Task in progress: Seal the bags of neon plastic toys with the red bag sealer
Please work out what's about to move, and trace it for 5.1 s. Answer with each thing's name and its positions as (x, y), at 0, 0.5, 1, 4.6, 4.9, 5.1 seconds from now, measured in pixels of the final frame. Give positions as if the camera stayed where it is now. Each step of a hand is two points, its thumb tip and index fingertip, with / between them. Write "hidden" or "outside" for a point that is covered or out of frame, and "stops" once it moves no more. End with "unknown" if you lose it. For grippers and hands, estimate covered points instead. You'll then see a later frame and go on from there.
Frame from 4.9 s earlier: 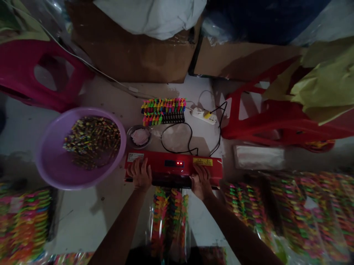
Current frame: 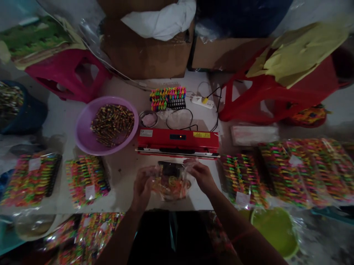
clear bag of neon plastic toys: (170, 182) (175, 184) (176, 173) (187, 172) stops
left hand: (153, 176)/(155, 171) (150, 165)/(154, 171) (162, 152)/(163, 152) unknown
right hand: (188, 172)/(187, 166) (194, 161)/(196, 166) (197, 153)/(197, 154) (198, 145)/(200, 147) (197, 144)/(200, 147) (200, 147)/(201, 146)

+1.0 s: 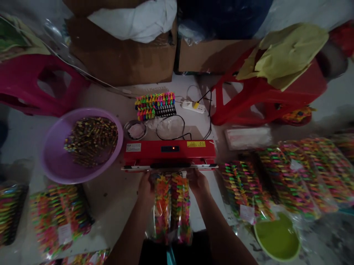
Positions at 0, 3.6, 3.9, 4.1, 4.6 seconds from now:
clear bag of neon plastic toys: (170, 206) (183, 205) stops
right hand: (193, 166)/(193, 167) (193, 156)/(196, 159) (192, 156)/(195, 158) (195, 158)/(196, 157) (194, 161)/(195, 161)

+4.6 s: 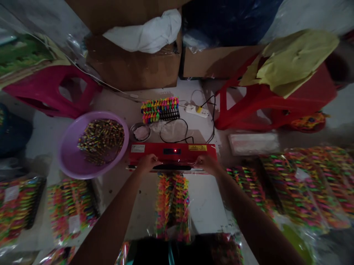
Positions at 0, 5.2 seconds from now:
clear plastic offcut strip: (176, 163) (327, 244)
right hand: (195, 166)/(196, 165) (305, 239)/(307, 232)

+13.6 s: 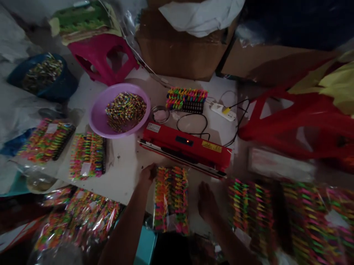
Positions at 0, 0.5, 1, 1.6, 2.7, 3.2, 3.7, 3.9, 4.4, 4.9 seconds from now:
clear bag of neon plastic toys: (171, 199) (173, 200) (193, 222) (187, 232) (167, 195) (167, 187) (168, 186) (166, 186) (164, 184) (159, 193)
left hand: (156, 161)/(157, 165) (162, 162)/(160, 165) (167, 191)/(170, 192) (168, 207)/(171, 203) (167, 163)/(167, 164) (167, 157)/(162, 158) (167, 156)/(163, 155) (166, 156)/(164, 158) (165, 155)/(167, 157) (165, 162)/(167, 164)
right hand: (204, 201)/(199, 186) (203, 203)/(200, 184) (221, 186)/(216, 183) (180, 214)/(177, 203) (173, 161)/(174, 165) (179, 165)/(177, 166) (178, 165)/(176, 166) (178, 165)/(176, 167) (176, 168)/(170, 158) (169, 172)/(164, 166)

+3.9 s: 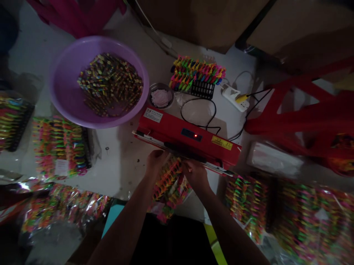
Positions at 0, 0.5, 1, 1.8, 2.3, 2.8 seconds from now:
clear bag of neon plastic toys: (170, 188) (168, 187) (162, 197) (157, 217) (171, 216) (172, 236)
left hand: (169, 152)/(166, 153) (168, 152)/(170, 152) (168, 159)/(169, 160) (155, 176)/(153, 184) (144, 244)/(141, 223) (169, 264)/outside
right hand: (184, 164)/(180, 164) (181, 167)/(174, 156) (174, 173)/(167, 164) (158, 192)/(158, 188) outside (187, 261)/(179, 262)

